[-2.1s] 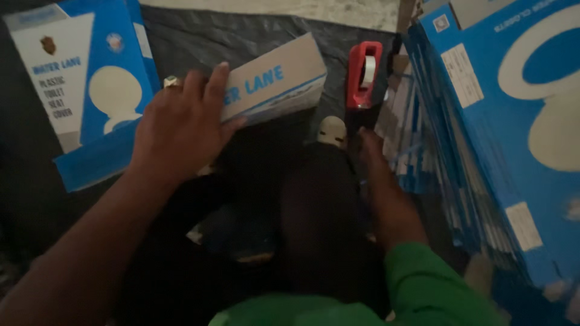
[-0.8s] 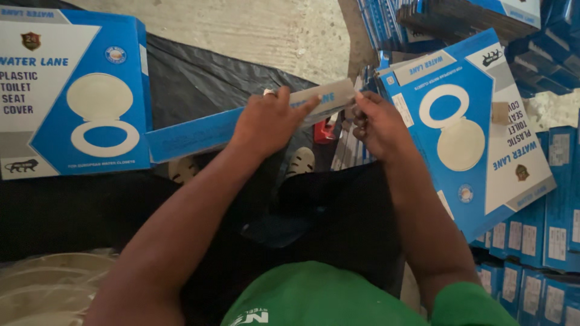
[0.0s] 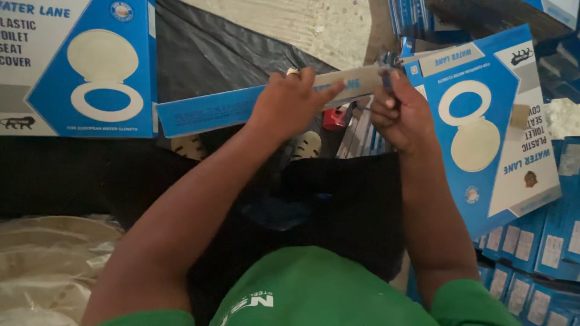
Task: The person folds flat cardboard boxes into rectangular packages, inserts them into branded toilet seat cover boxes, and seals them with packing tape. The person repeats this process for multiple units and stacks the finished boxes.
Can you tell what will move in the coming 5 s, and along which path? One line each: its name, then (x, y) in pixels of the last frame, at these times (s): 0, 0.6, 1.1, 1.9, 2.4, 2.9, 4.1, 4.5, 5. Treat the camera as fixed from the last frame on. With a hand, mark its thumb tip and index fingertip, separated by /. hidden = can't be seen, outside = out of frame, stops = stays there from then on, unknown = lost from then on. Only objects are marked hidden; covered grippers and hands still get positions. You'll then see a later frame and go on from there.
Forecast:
assembled blue toilet seat cover box: (267, 102) (268, 102) (267, 102) (265, 100) (262, 99) (257, 99) (307, 71) (305, 66) (289, 70)
left hand: (312, 101)/(342, 80) (310, 102)/(339, 77) (313, 100)/(339, 76) (313, 106)/(336, 79) (311, 103)/(336, 78) (312, 99)/(329, 77) (252, 96)/(265, 66) (237, 104)/(249, 71) (232, 109)/(236, 81)
right hand: (397, 73)/(387, 78) (382, 94)/(380, 96) (360, 100)/(357, 106) (344, 108)/(374, 76) (359, 84)/(369, 62) (345, 107)/(345, 65) (316, 77)/(307, 46) (356, 127)/(356, 128) (340, 125)/(340, 124)

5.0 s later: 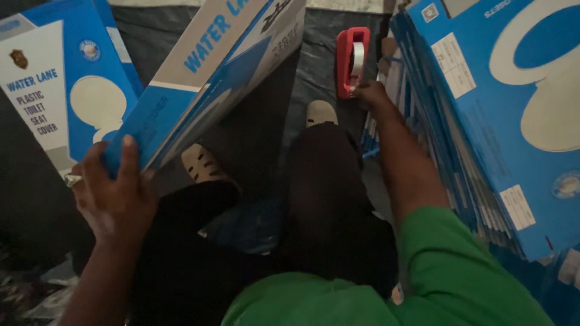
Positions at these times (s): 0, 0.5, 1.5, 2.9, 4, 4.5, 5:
assembled blue toilet seat cover box: (208, 83) (206, 87) (198, 88) (143, 152) (125, 168) (124, 170) (119, 168)
strip of clear tape: hidden hidden (356, 106) (193, 126) (138, 162) (129, 178) (136, 170)
left hand: (148, 167)/(127, 141) (142, 170)/(127, 146) (129, 177)/(117, 141) (153, 198)/(128, 173) (139, 204)/(129, 199) (146, 204)/(129, 205) (138, 205)/(131, 204)
right hand: (351, 88)/(353, 85) (354, 85)/(358, 84) (353, 112)/(358, 113) (196, 122)/(210, 129) (149, 175)/(139, 154) (148, 205)/(141, 172) (158, 194)/(148, 166)

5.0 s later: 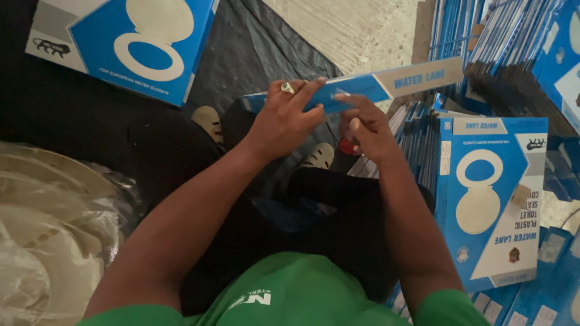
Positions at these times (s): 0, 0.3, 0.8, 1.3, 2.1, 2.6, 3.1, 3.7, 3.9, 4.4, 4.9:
assembled blue toilet seat cover box: (358, 91) (355, 89) (356, 88) (355, 87) (343, 91) (340, 87) (342, 85) stops
strip of clear tape: (339, 97) (334, 105) (335, 114) (333, 114) (349, 103) (347, 84) (331, 85) (336, 85) (332, 95) stops
right hand: (351, 122)/(337, 100) (346, 131)/(334, 111) (343, 124)/(340, 123) (342, 123)/(340, 134) (357, 98)/(354, 105) (357, 81)/(352, 86) (355, 85)/(336, 80) (354, 98)/(338, 87) (350, 109)/(337, 98) (346, 121)/(341, 119) (337, 114)/(335, 122)

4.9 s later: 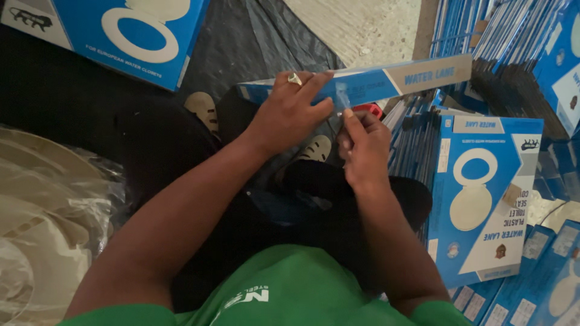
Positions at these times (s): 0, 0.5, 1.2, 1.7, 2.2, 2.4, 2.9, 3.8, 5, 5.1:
assembled blue toilet seat cover box: (361, 84) (362, 83) (362, 83) (371, 85) (407, 92) (428, 96) (431, 96) (466, 111) (439, 103) (431, 101)
strip of clear tape: (343, 97) (341, 103) (339, 101) (338, 102) (330, 102) (327, 103) (321, 98) hidden hidden hidden
left hand: (323, 113)/(324, 104) (324, 113)/(323, 105) (325, 110)/(321, 106) (328, 114)/(327, 102) (325, 118)/(323, 105) (324, 117)/(323, 105) (333, 110)/(319, 102) (331, 109)/(325, 100) (316, 103)/(329, 80) (317, 102)/(329, 78)
right hand: (347, 113)/(344, 121) (348, 113)/(350, 124) (340, 115)/(340, 124) (331, 110)/(325, 117) (325, 110)/(320, 112) (320, 110)/(317, 112) (310, 114)/(309, 105) (327, 115)/(356, 70) (319, 107)/(354, 54) (324, 102)/(354, 55)

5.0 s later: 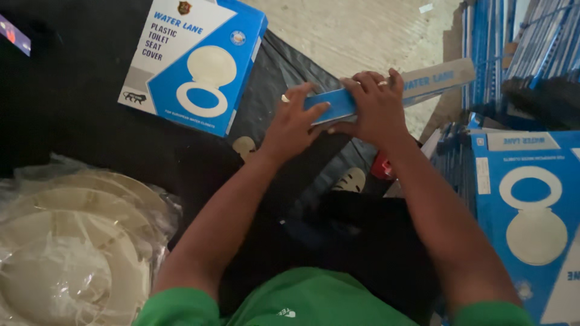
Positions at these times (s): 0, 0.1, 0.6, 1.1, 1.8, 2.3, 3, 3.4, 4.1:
assembled blue toilet seat cover box: (376, 94) (373, 95) (357, 110) (321, 83) (140, 40) (189, 58) (211, 54) stops
flat blue toilet seat cover box: (535, 226) (535, 226) (535, 226) (535, 226) (535, 226) (535, 226) (574, 232) outside outside
left hand: (324, 127)/(327, 106) (324, 126)/(326, 105) (318, 124)/(309, 88) (275, 99)/(244, 72) (202, 109)/(199, 107) (231, 139)/(228, 137) (271, 111)/(266, 113) (255, 85)/(250, 88) (306, 113)/(294, 98)
right hand: (330, 130)/(345, 81) (334, 125)/(346, 82) (335, 119)/(352, 88) (405, 132)/(452, 115) (379, 173)/(386, 165) (407, 190)/(411, 180) (521, 305)/(515, 308) (503, 291)/(519, 313) outside

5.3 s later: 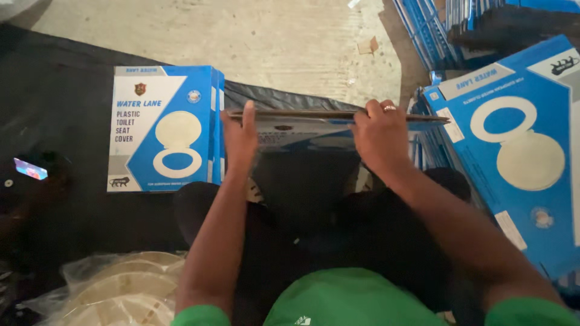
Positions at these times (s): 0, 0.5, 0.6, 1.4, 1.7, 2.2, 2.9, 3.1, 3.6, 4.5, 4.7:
flat blue toilet seat cover box: (331, 127) (303, 133) (291, 136) (260, 138) (272, 128) (281, 126) (302, 139) (307, 146) (307, 147) (310, 133) (308, 127)
left hand: (251, 106)/(228, 109) (243, 117)/(215, 118) (232, 120)/(211, 121) (236, 147)/(216, 135) (241, 146)/(219, 132) (244, 154)/(217, 139) (262, 166)/(223, 145) (267, 167)/(225, 146) (265, 158)/(227, 136) (263, 169)/(278, 128) (252, 148)/(266, 145)
right hand: (351, 133)/(358, 127) (316, 140)/(322, 127) (299, 132)/(308, 128) (283, 148)/(299, 142) (260, 134)/(269, 131) (234, 153)/(233, 149) (247, 169)/(244, 167) (246, 169)/(244, 165) (335, 171)/(339, 158) (318, 173)/(292, 162) (309, 177)/(285, 164)

